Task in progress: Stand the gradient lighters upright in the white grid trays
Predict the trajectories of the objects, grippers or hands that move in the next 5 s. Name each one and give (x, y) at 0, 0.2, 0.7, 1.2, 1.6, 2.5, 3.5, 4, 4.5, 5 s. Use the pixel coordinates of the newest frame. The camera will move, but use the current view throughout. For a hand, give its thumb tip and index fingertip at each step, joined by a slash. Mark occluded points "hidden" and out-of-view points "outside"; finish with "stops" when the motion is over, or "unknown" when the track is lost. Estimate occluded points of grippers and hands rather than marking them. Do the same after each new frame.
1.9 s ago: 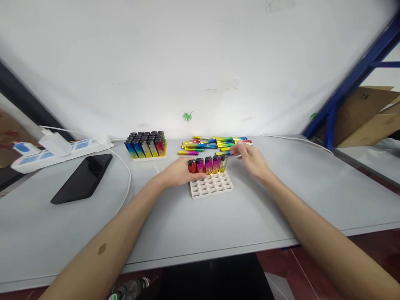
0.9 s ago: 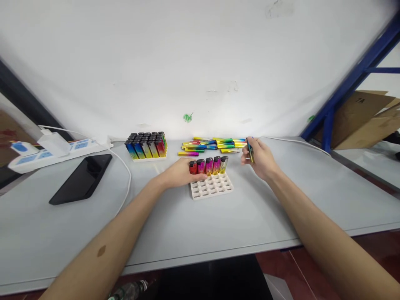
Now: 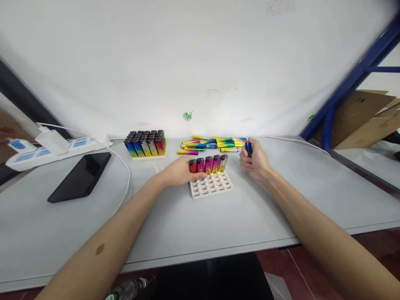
white grid tray: (211, 184) (211, 184) (211, 184) (211, 184) (211, 184) (203, 189) (212, 183) stops
blue-yellow gradient lighter: (249, 149) (248, 149) (246, 152) (243, 151) (238, 148) (195, 169) stops
silver-yellow gradient lighter: hidden hidden hidden hidden hidden (226, 151) (232, 152) (246, 152) stops
left hand: (209, 177)/(202, 171) (209, 177)/(202, 172) (209, 176)/(199, 174) (209, 177)/(200, 173) (201, 183)/(196, 173) (204, 182)/(194, 180) (202, 180)/(193, 175) (202, 179)/(196, 173) (202, 179)/(193, 176) (202, 180)/(197, 172)
right hand: (248, 137)/(248, 153) (246, 139)/(249, 153) (243, 140)/(246, 156) (244, 138)/(238, 154) (240, 139)/(238, 149) (205, 174)/(199, 166) (236, 154)/(238, 155) (244, 139)/(242, 147) (241, 141)/(239, 148) (243, 138)/(238, 149)

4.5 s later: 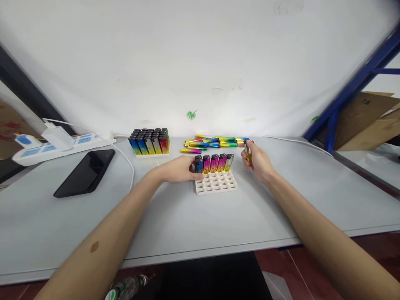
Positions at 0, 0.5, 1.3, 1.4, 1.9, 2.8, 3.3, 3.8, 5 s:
silver-yellow gradient lighter: (248, 153) (249, 151) (254, 150) (253, 150) (248, 154) (233, 158) (213, 169) (207, 168) (207, 167)
left hand: (206, 178)/(196, 174) (206, 178)/(201, 170) (206, 178)/(200, 172) (206, 178)/(199, 172) (207, 178)/(202, 170) (206, 178)/(202, 171) (205, 180)/(203, 175) (212, 179)/(206, 175) (212, 180)/(203, 171)
right hand: (246, 140)/(243, 148) (247, 137)/(242, 149) (252, 140)/(254, 154) (252, 140)/(253, 155) (246, 144)/(249, 158) (239, 148)/(242, 146) (212, 169)/(220, 165) (215, 170)/(208, 165) (235, 156)/(238, 149)

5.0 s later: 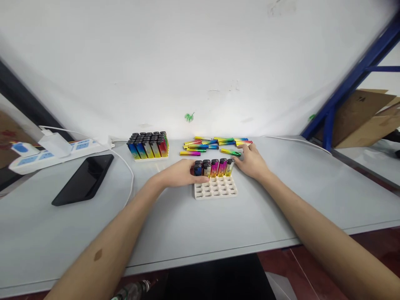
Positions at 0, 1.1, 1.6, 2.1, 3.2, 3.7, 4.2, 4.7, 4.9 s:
green-yellow gradient lighter: (231, 152) (244, 143) (246, 152) (247, 151) (252, 141) (220, 167) (217, 170) stops
left hand: (211, 182)/(203, 173) (212, 181)/(199, 177) (212, 180)/(201, 177) (213, 180)/(200, 178) (216, 178)/(210, 171) (215, 182)/(211, 175) (217, 182)/(211, 175) (218, 179)/(205, 177) (217, 180)/(205, 177)
right hand: (234, 157)/(237, 150) (237, 141)/(239, 141) (243, 140)/(243, 154) (245, 138)/(242, 155) (249, 135)/(250, 137) (214, 172)/(218, 164) (215, 170)/(217, 167) (248, 151)/(249, 142) (247, 152)/(247, 145)

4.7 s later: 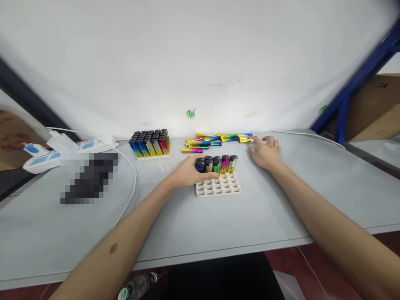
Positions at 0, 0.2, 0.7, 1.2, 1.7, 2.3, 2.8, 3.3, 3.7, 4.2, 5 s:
silver-yellow gradient lighter: (246, 141) (246, 141) (241, 150) (245, 148) (250, 146) (257, 147) (256, 147) (252, 149) (245, 147) (249, 148) (225, 163)
left hand: (220, 176)/(207, 174) (219, 177)/(207, 174) (221, 177)/(207, 174) (220, 177)/(208, 174) (220, 177)/(207, 174) (220, 177)/(207, 174) (221, 177)/(206, 174) (220, 177)/(207, 174) (220, 176)/(207, 174) (218, 171)/(208, 169) (217, 171)/(210, 166)
right hand: (253, 146)/(254, 138) (252, 147)/(252, 140) (248, 152)/(248, 149) (243, 138)/(246, 142) (248, 133)/(246, 141) (256, 132)/(256, 150) (257, 129)/(256, 151) (250, 136)/(252, 154) (248, 133)/(239, 149) (242, 139)/(249, 140) (225, 158)/(229, 154)

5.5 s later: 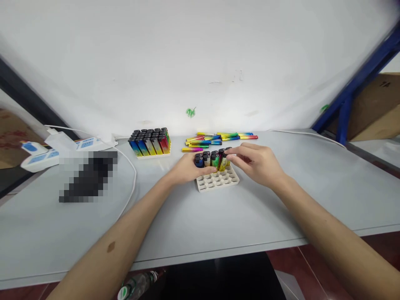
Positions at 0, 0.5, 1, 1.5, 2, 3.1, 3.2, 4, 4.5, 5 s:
red-yellow gradient lighter: (250, 137) (250, 137) (251, 144) (260, 143) (250, 147) (252, 148) (251, 148) (253, 147) (250, 143) (250, 154)
left hand: (218, 170)/(212, 164) (219, 174)/(206, 172) (219, 174)/(206, 172) (218, 174)/(209, 171) (218, 174)/(210, 170) stops
right hand: (229, 157)/(225, 157) (252, 143)/(252, 136) (254, 147)/(257, 144) (253, 133)/(255, 134) (242, 135)/(242, 139) (243, 140)/(247, 152) (242, 141)/(246, 153) (245, 135)/(248, 150) (247, 131)/(241, 141) (243, 153)/(246, 150)

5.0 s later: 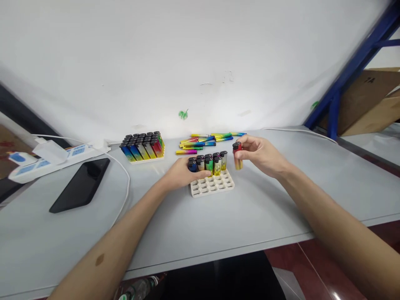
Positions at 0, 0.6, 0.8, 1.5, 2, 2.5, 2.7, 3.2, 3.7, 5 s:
red-yellow gradient lighter: (238, 156) (227, 162) (228, 163) (226, 164) (226, 163) (226, 163) (226, 163) (226, 163) (226, 163) hidden
blue-yellow gradient lighter: (238, 134) (238, 134) (238, 134) (238, 134) (238, 134) (249, 138) (260, 137) (253, 143) (252, 142) (212, 167)
left hand: (212, 173)/(205, 169) (212, 174)/(204, 170) (213, 174)/(205, 170) (212, 174)/(206, 170) (212, 174)/(203, 173) (212, 174)/(203, 173) (211, 174)/(202, 173) (212, 174)/(203, 173) (215, 171)/(204, 171) (203, 178)/(204, 170)
right hand: (235, 154)/(237, 150) (223, 165)/(231, 157) (224, 165)/(234, 155) (226, 171)/(235, 167) (247, 141)/(247, 133) (254, 136)/(257, 138) (257, 127)/(262, 130) (250, 132)/(254, 146) (250, 129)/(253, 146) (219, 165)/(223, 154)

